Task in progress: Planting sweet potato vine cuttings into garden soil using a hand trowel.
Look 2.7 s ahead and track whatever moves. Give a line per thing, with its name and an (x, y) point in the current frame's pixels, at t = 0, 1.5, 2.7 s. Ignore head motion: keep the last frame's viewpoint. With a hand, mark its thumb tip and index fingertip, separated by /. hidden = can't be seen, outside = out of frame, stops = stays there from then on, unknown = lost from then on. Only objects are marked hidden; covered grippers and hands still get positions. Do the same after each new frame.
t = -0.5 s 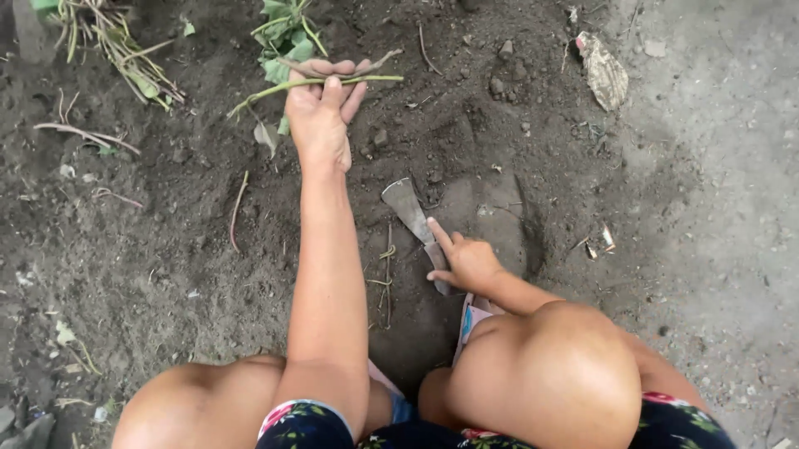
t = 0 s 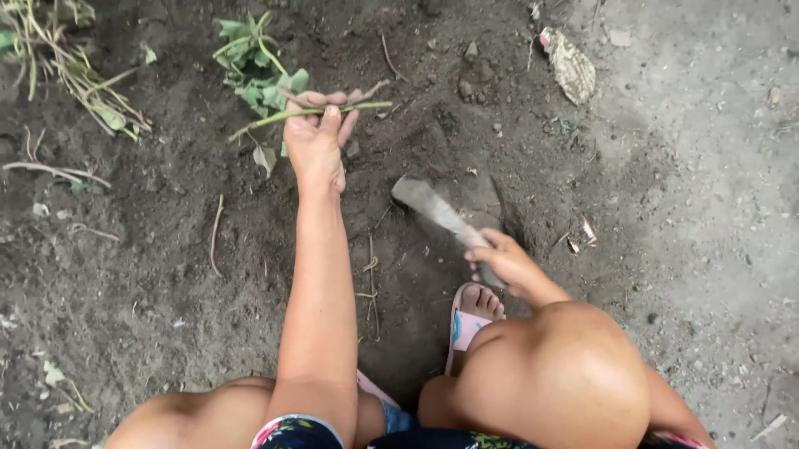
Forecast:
metal hand trowel: (452, 224) (521, 127) (502, 110)
bunch of sweet potato vine cuttings: (308, 112) (342, 102) (393, 84)
left hand: (332, 105)/(322, 98) (372, 96)/(366, 89) (418, 94)/(422, 86)
right hand: (468, 255)/(469, 242) (523, 151)/(518, 128) (511, 128)/(514, 107)

